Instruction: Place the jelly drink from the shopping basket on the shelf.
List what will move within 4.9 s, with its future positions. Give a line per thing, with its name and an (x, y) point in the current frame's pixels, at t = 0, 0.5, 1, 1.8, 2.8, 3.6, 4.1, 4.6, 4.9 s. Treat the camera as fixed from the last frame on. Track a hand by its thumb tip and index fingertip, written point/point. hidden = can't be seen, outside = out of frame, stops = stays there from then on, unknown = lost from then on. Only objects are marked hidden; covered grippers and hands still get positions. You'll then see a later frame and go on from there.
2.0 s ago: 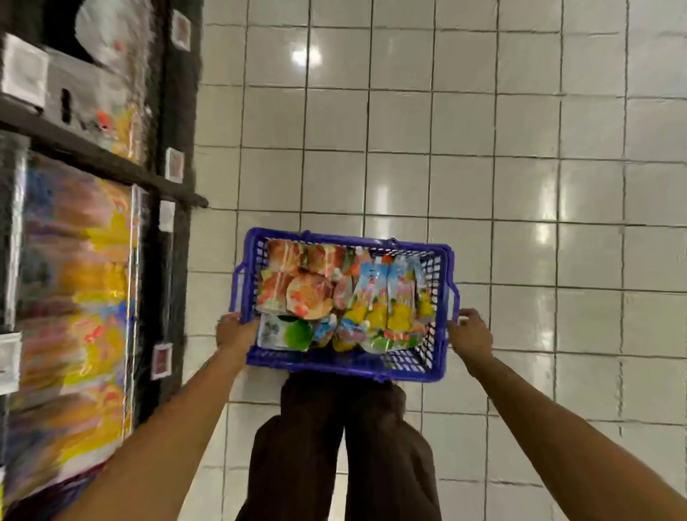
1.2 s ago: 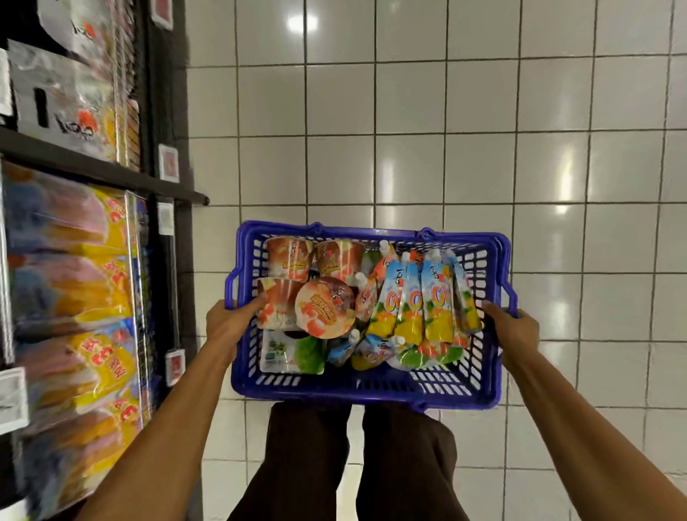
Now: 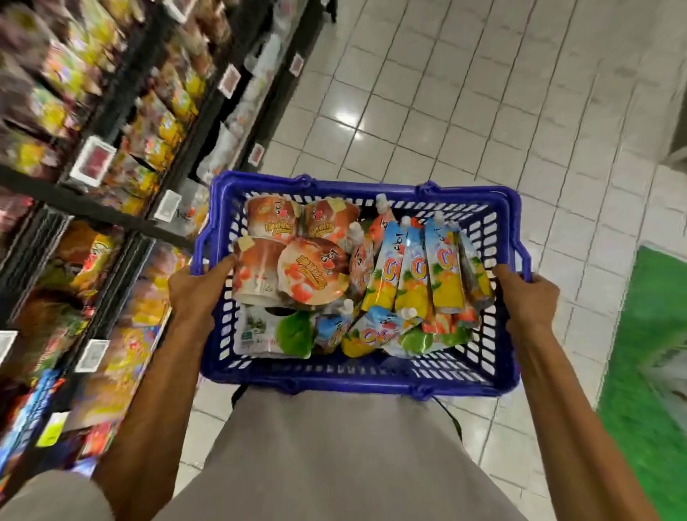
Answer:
blue plastic shopping basket: (361, 285) (314, 154) (302, 123) (297, 182) stops
blue and yellow jelly pouch: (332, 328) (332, 328) (332, 328) (332, 328) (305, 192) outside hidden hidden hidden
blue and yellow jelly pouch: (375, 331) (375, 331) (375, 331) (375, 331) (320, 189) outside outside hidden hidden
left hand: (235, 255)/(227, 263) (208, 208)/(210, 230) (222, 219)/(247, 220) (265, 236)/(274, 242) (316, 203)/(315, 211) (132, 8)/(144, 10) outside unknown
right hand: (497, 265)/(500, 282) (414, 90)/(424, 96) (339, 61)/(352, 68) (314, 136)/(324, 138) (320, 183)/(321, 181) outside outside unknown

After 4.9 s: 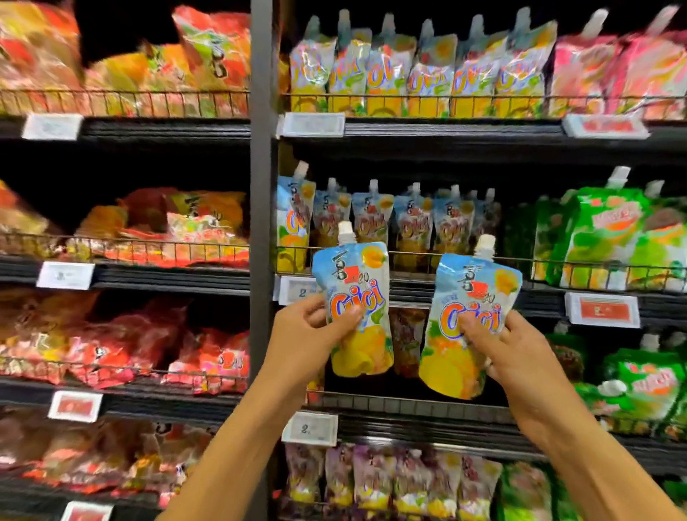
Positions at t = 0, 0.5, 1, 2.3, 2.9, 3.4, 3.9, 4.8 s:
blue and yellow jelly pouch: (355, 307) (343, 195) (330, 216) (313, 224) stops
blue and yellow jelly pouch: (468, 324) (468, 243) (469, 238) (363, 226) hidden hidden hidden hidden
left hand: (360, 311)/(356, 300) (352, 201)/(339, 189) (336, 219)/(321, 212) (319, 238)/(302, 215) (395, 429)/(402, 423) outside outside outside
right hand: (465, 318)/(459, 298) (468, 245)/(466, 229) (469, 240)/(468, 223) (377, 219)/(384, 235) (473, 488)/(460, 482) outside outside outside

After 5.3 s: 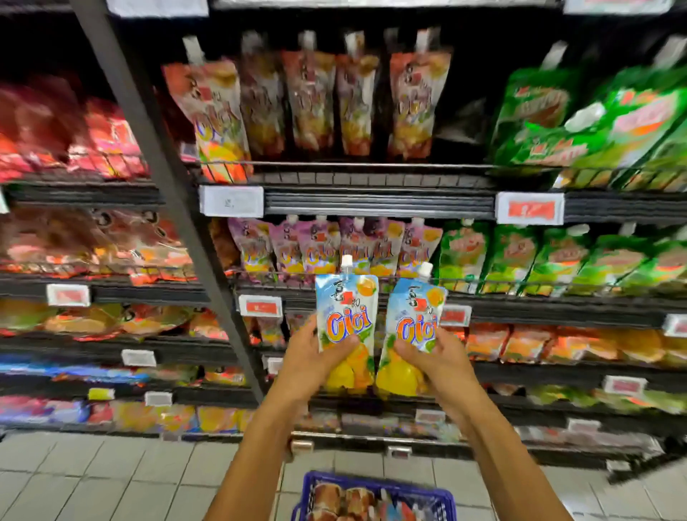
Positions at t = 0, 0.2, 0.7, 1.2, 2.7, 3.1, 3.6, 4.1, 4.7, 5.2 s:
blue and yellow jelly pouch: (347, 331) (331, 284) (288, 145) outside outside outside stops
blue and yellow jelly pouch: (410, 335) (406, 283) (406, 136) outside outside outside stops
blue and yellow jelly pouch: (432, 520) (432, 520) (432, 520) (432, 520) (432, 520) (432, 520) (432, 520) (432, 520) (427, 520) outside
left hand: (358, 338)/(349, 310) (347, 290)/(337, 260) (293, 146)/(296, 123) outside outside outside (370, 344)/(378, 353) (396, 507)/(395, 518) outside (390, 519)/(389, 513)
right hand: (394, 350)/(396, 328) (386, 299)/(391, 279) (404, 140)/(388, 130) outside outside outside (437, 341)/(428, 339) (446, 516)/(440, 513) outside outside

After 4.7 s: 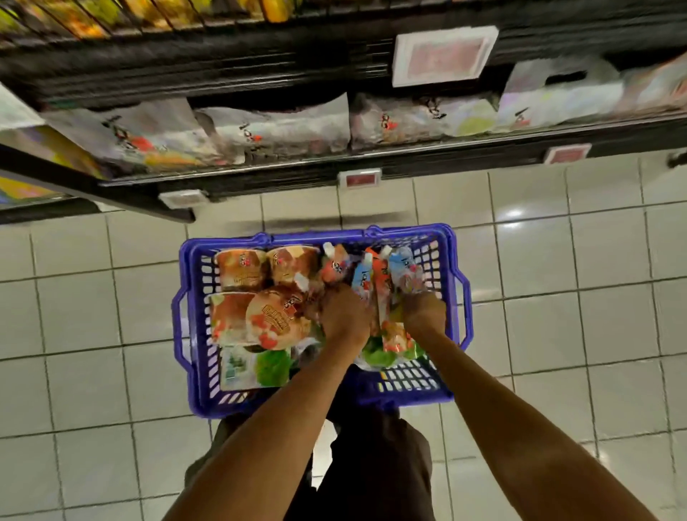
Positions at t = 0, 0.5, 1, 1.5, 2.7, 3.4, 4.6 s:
blue and yellow jelly pouch: (363, 286) (347, 303) (35, 215) hidden hidden hidden hidden
blue and yellow jelly pouch: (407, 279) (397, 300) (485, 153) hidden hidden hidden hidden
left hand: (364, 298)/(354, 300) (344, 301)/(342, 288) unknown
right hand: (406, 302)/(406, 306) (379, 334)/(390, 326) unknown

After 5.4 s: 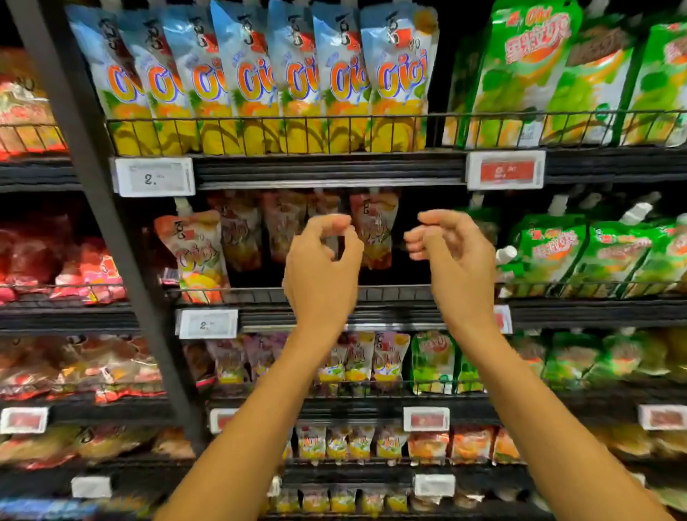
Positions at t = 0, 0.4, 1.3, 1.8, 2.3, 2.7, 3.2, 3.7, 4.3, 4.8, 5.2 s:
orange peach jelly pouch: hidden hidden outside outside outside (299, 452) (258, 383) (218, 289) (226, 266) (225, 260) (223, 257)
orange peach jelly pouch: hidden hidden outside outside outside (340, 452) (328, 381) (286, 350) (282, 301) (259, 253) (255, 262)
left hand: (351, 227)/(349, 217) outside outside outside (323, 515)/outside (298, 430)/(312, 427) (272, 381)/(276, 370) (237, 297)/(222, 289) (243, 270)/(212, 262) (223, 269)/(209, 269) (219, 270)/(208, 269)
right hand: (429, 231)/(420, 218) (417, 519)/(404, 520) outside outside outside (336, 421)/(343, 422) (338, 375)/(336, 362) (311, 341)/(320, 317) (305, 305)/(319, 285) (277, 259)/(286, 241) (288, 256)/(288, 274)

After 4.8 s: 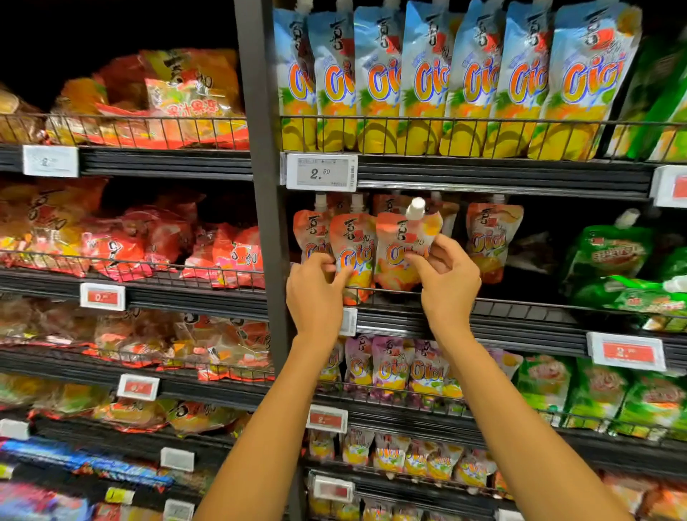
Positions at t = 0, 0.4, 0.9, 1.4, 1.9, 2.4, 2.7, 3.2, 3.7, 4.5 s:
orange peach jelly pouch: (406, 249) (393, 258) (386, 258) stops
orange peach jelly pouch: hidden hidden hidden hidden outside outside outside outside outside (407, 461)
orange peach jelly pouch: hidden hidden hidden hidden outside outside outside outside outside (483, 472)
left hand: (350, 262)/(334, 261) (347, 262)/(333, 260) (349, 266)/(332, 263) (408, 367)/(417, 378) outside outside outside outside outside (415, 448)/(409, 454)
right hand: (408, 257)/(419, 240) (410, 255)/(416, 273) (416, 267)/(413, 251) (480, 384)/(471, 373) outside outside outside outside outside (478, 473)/(475, 450)

